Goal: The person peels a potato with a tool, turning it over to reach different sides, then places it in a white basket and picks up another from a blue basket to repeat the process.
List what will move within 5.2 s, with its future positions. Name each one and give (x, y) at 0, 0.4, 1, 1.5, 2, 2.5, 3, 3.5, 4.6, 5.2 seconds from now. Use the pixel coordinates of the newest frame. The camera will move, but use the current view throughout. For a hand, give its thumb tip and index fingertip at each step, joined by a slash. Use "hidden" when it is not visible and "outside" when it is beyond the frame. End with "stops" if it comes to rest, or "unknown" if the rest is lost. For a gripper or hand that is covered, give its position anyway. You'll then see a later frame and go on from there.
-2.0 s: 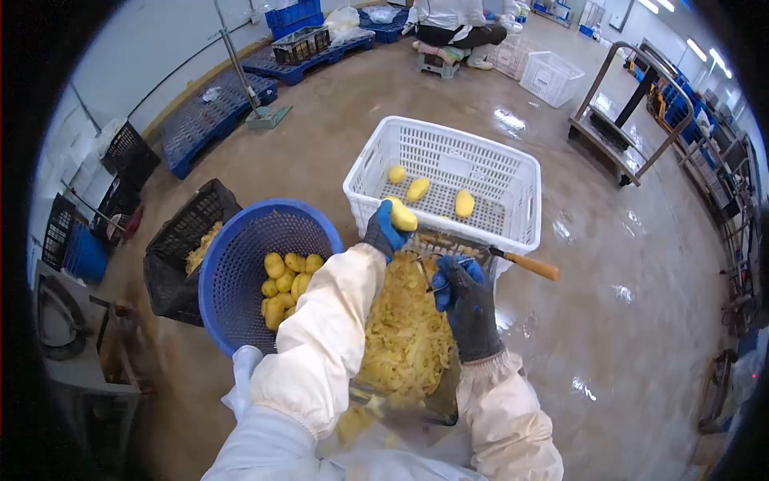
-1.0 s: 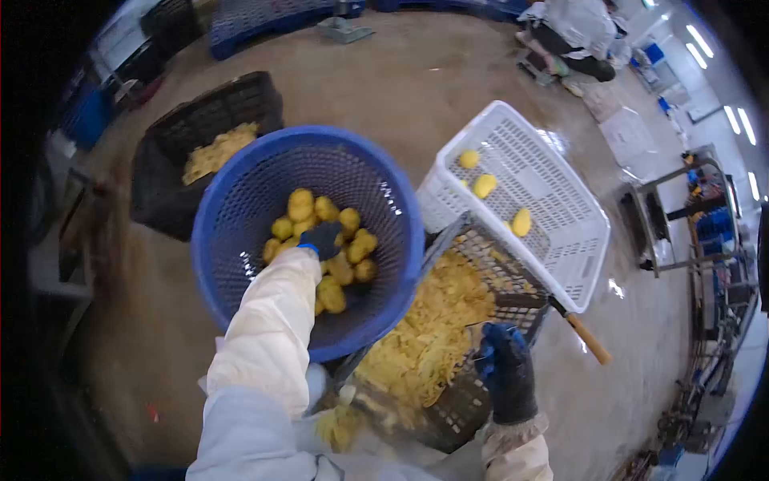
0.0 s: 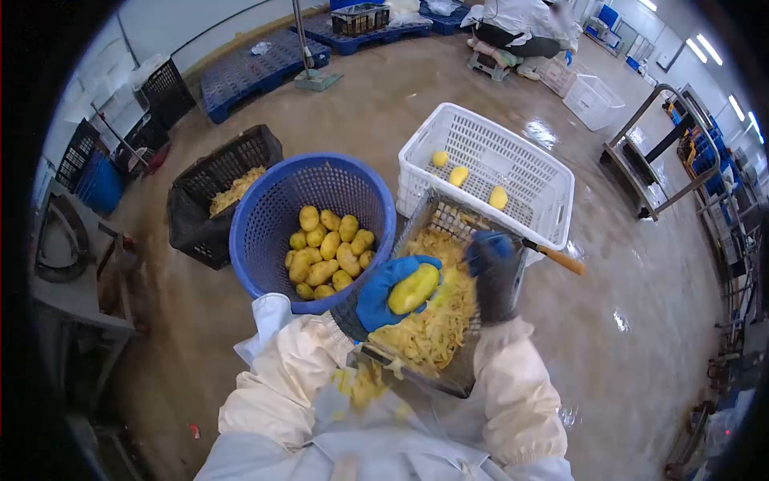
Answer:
oval greenish-yellow potato: (413, 289) (405, 276) (398, 261) (400, 262) (403, 263) (411, 278) (410, 279) (418, 275) (412, 271) (404, 258)
metal vegetable peeler: (426, 258) (420, 265) (410, 278) (435, 254) (421, 275) hidden hidden hidden hidden (437, 253)
left hand: (408, 259)/(434, 264) (394, 246)/(421, 254) (389, 236)/(413, 241) (393, 242)/(418, 249) (394, 239)/(420, 243) (408, 249)/(428, 260) (405, 247)/(426, 259) (427, 279)/(426, 239) (404, 245)/(429, 252) (392, 234)/(422, 241)
right hand: (481, 238)/(477, 239) (446, 240)/(444, 243) (412, 271)/(412, 256) (443, 248)/(438, 249) (416, 275)/(418, 270) (471, 235)/(467, 237) (463, 240)/(460, 244) (446, 254)/(440, 256) (464, 238)/(460, 243) (443, 251)/(442, 248)

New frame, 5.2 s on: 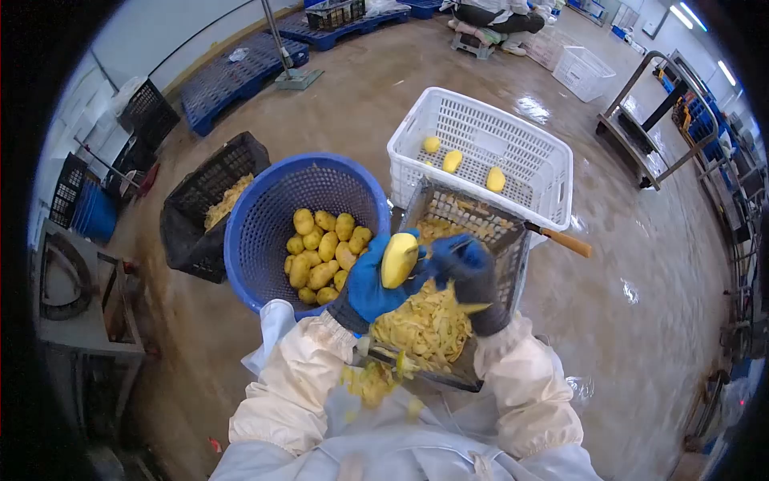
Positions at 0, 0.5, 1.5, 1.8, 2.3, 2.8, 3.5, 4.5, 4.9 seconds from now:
oval greenish-yellow potato: (399, 260) (410, 271) (415, 271) (410, 271) (405, 270) (405, 273) (401, 266) (399, 262) (398, 254)
metal vegetable peeler: (433, 253) (450, 242) (479, 224) (484, 226) (459, 241) (431, 257) (421, 259) hidden hidden
left hand: (383, 236)/(416, 240) (400, 246)/(433, 253) (404, 256)/(424, 255) (398, 253)/(418, 248) (389, 238)/(421, 248) (391, 243)/(420, 252) (380, 232)/(422, 245) (398, 251)/(402, 245) (396, 242)/(400, 239)
right hand: (438, 250)/(437, 247) (481, 222)/(479, 223) (492, 221)/(483, 225) (491, 221)/(485, 223) (455, 236)/(451, 241) (439, 248)/(436, 248) (433, 254)/(431, 256) (459, 236)/(456, 235) (473, 228)/(469, 232)

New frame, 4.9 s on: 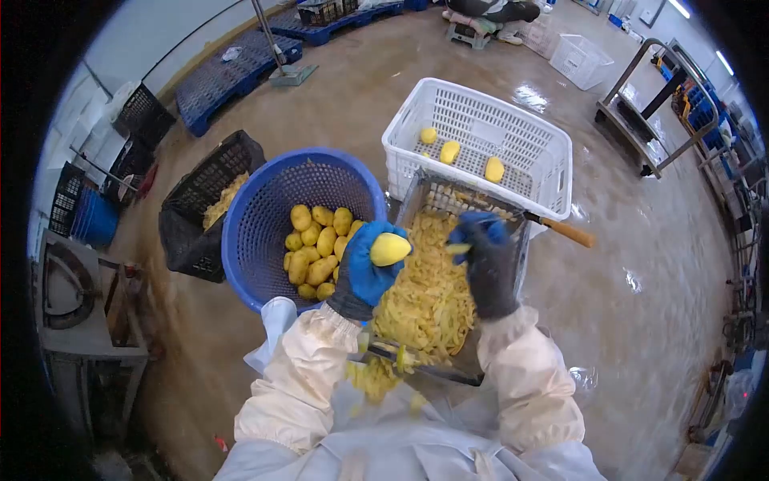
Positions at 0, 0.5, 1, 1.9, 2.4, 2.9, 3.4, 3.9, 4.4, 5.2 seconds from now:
oval greenish-yellow potato: (389, 249) (391, 253) (440, 158) stops
long yellow potato: hidden hidden hidden hidden (324, 228) (397, 276) (400, 281) (401, 272) (394, 261) (397, 260)
metal vegetable peeler: hidden hidden (468, 226) (423, 239) (421, 236) (415, 257) (468, 223) (467, 226) (413, 270) (416, 271)
left hand: (391, 236)/(394, 233) (386, 229)/(403, 236) (445, 147)/(440, 143) (349, 238)/(345, 224) (333, 214)/(345, 216) (392, 250)/(420, 249) (385, 249)/(415, 252) (394, 248)/(420, 247) (382, 241)/(409, 236) (384, 241)/(414, 244)
right hand: (468, 220)/(465, 224) (494, 218)/(487, 224) (485, 220)/(475, 224) (438, 229)/(432, 233) (433, 227)/(431, 233) (433, 254)/(432, 255) (455, 218)/(454, 225) (460, 226)/(459, 228) (425, 255)/(426, 255) (424, 260)/(424, 257)

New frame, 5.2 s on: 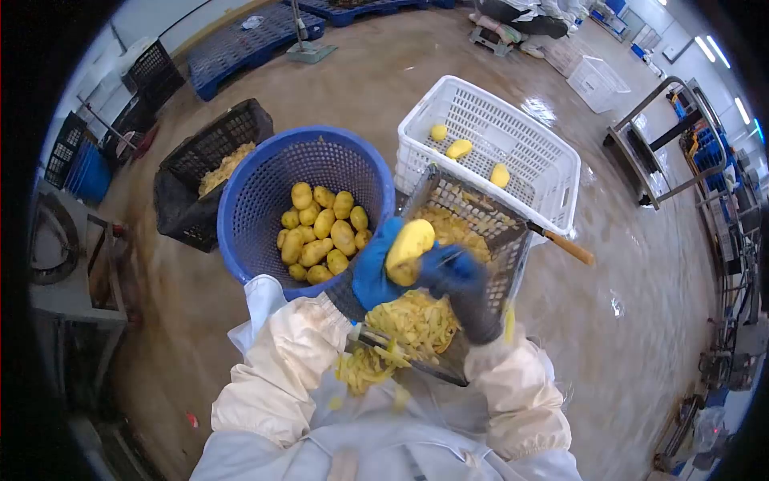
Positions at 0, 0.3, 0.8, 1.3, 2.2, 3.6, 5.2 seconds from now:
long yellow potato: (410, 251) (415, 259) (414, 260) (416, 263) (410, 249) (441, 252) (435, 257)
metal vegetable peeler: (430, 265) (434, 258) (438, 248) (429, 259) (410, 280) hidden hidden
left hand: (400, 231)/(428, 237) (406, 235)/(436, 242) (407, 239)/(425, 240) (406, 234)/(430, 239) (403, 235)/(429, 233) (435, 279)/(433, 216) (432, 277)/(434, 235)
right hand: (440, 254)/(440, 252) (464, 237)/(464, 240) (453, 244)/(452, 244) (480, 221)/(477, 222) (428, 265)/(429, 259) (488, 223)/(480, 228) (472, 228)/(468, 232)

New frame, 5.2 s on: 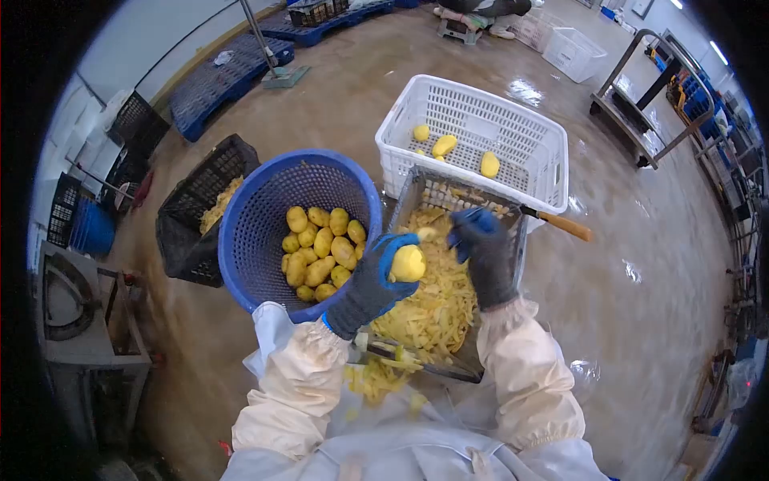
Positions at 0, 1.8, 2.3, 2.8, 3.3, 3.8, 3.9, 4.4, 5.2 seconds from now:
long yellow potato: (406, 263) (418, 241) (404, 260) (398, 246) (446, 149) (471, 149) stops
metal vegetable peeler: hidden hidden (437, 236) (493, 223) (493, 236) (463, 243) (458, 242) (450, 253) (401, 292)
left hand: (418, 281)/(413, 240) (399, 267)/(401, 229) (383, 252)/(414, 244) (393, 227)/(429, 235) (457, 159)/(459, 157) (320, 219)/(316, 214) (314, 229)/(309, 230) (358, 283)/(359, 279) (344, 259)/(370, 238)
right hand: (448, 226)/(447, 231) (474, 215)/(464, 214) (447, 224)/(440, 228) (503, 215)/(492, 220) (508, 213)/(500, 211) (488, 220)/(476, 212) (484, 220)/(472, 212) (462, 223)/(451, 223) (409, 279)/(415, 272)

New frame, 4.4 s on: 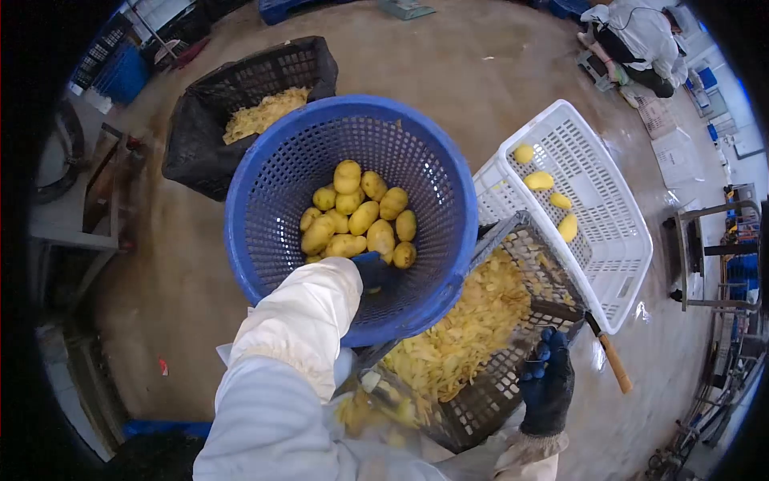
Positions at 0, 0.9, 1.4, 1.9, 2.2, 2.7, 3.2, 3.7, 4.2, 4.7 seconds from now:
large blemished potato: hidden (492, 431) (464, 446) (479, 413) (497, 392) (489, 389) (476, 353) (463, 348) (448, 343) (450, 350)
metal vegetable peeler: (531, 367) (487, 429) (487, 388) (478, 405) (472, 418) (592, 378) (601, 368) hidden hidden hidden
wooden-handled knife: (594, 325) (594, 325) (594, 325) (594, 325) (594, 325) (594, 325) (594, 325) (595, 326) (621, 324) (503, 395)
left hand: (382, 285)/(385, 281) (467, 407)/(514, 394) (491, 458)/(514, 422) (484, 406)/(502, 392) (494, 394)/(523, 370) (502, 367)/(519, 357) (468, 312)/(504, 334) (456, 308)/(489, 324) (439, 306)/(467, 313) (432, 310)/(469, 320)
right hand: (562, 344)/(551, 335) (509, 429)/(516, 420) (539, 385)/(529, 379) (558, 369)/(560, 373) (513, 412)/(512, 405) (579, 370)/(576, 371) (611, 366)/(610, 355) (607, 342)/(617, 340) (627, 336)/(632, 343) (499, 425)/(520, 406)

